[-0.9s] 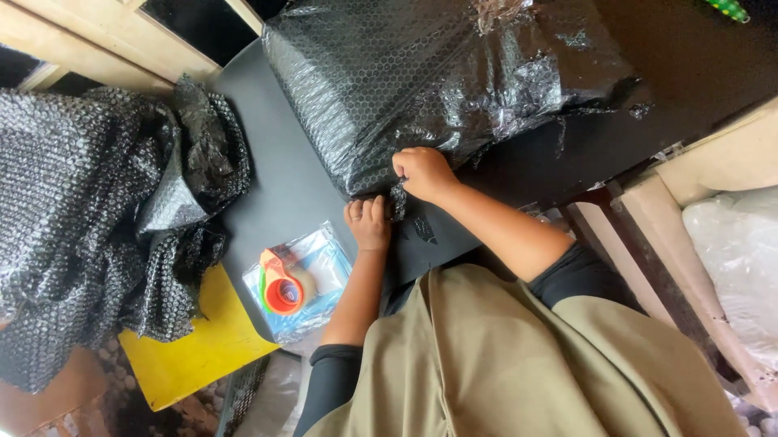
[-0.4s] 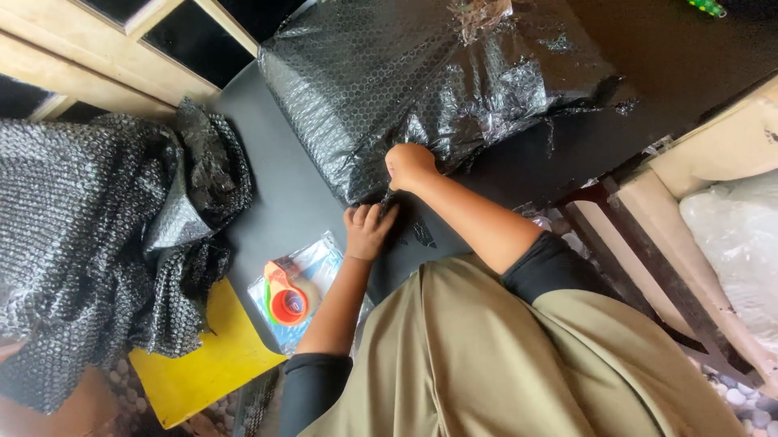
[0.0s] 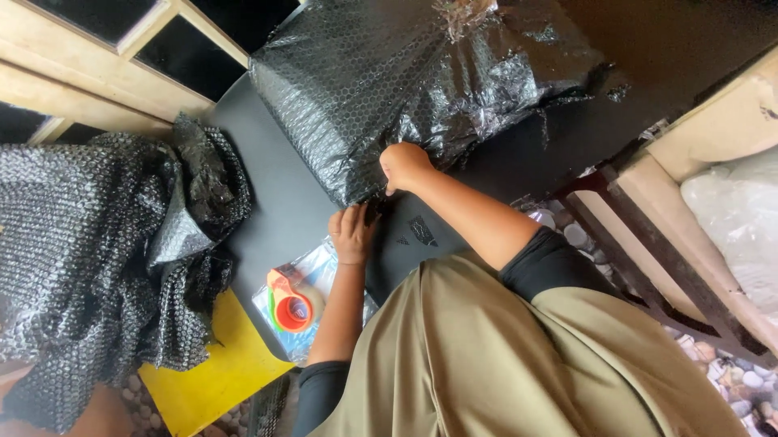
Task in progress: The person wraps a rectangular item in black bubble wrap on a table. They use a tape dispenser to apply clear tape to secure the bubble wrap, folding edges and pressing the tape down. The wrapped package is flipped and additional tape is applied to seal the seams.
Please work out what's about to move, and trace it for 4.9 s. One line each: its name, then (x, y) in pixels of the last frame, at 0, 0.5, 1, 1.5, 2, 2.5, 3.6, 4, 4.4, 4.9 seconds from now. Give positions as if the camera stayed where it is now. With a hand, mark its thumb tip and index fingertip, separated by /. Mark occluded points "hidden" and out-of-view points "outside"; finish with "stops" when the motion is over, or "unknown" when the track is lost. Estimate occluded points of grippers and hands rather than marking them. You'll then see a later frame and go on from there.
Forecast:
black bubble-wrapped package: (413, 79) (410, 85) (398, 91) (407, 86) (411, 83) (412, 83) (413, 80) (416, 80) (426, 63) (426, 63)
strip of clear tape: hidden (529, 202) (523, 206) (499, 209) (371, 202) (364, 192) (366, 190) hidden hidden hidden
left hand: (374, 214)/(366, 204) (376, 210)/(359, 201) (376, 208)/(359, 202) (376, 209)/(357, 200) (361, 210)/(359, 203) (369, 210)/(356, 209) (352, 207)/(355, 209) (349, 226)/(344, 214) (389, 214)/(384, 206) (447, 172)/(442, 169)
right hand: (388, 196)/(391, 183) (537, 141)/(538, 134) (539, 212)/(536, 214) (508, 218)/(509, 217) (378, 206)/(383, 210) (369, 190)/(374, 191) (375, 203)/(367, 185) (386, 193)/(382, 179) (515, 158)/(516, 156) (651, 67)/(658, 71)

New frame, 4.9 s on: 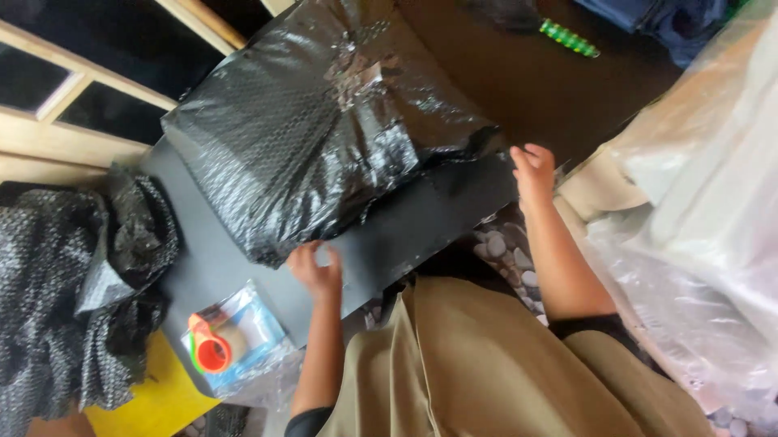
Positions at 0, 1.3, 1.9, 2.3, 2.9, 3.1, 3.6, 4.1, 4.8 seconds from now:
black bubble-wrapped package: (322, 127) (325, 130) (325, 131) (326, 132) (321, 134) (324, 133) (324, 133) (323, 149) (326, 160)
left hand: (328, 243)/(322, 241) (436, 199)/(445, 187) (433, 196)/(425, 194) (441, 191)/(448, 180) (447, 185)/(450, 186) (449, 183)/(452, 185) (442, 174)/(447, 168) (379, 250)/(375, 244) (414, 289)/(413, 289)
right hand: (511, 147)/(524, 148) (495, 181)/(497, 166) (483, 192)/(482, 160) (485, 187)/(489, 169) (458, 182)/(455, 178) (457, 180)/(456, 182) (456, 167)/(465, 150) (452, 159)/(469, 148) (445, 158)/(468, 150)

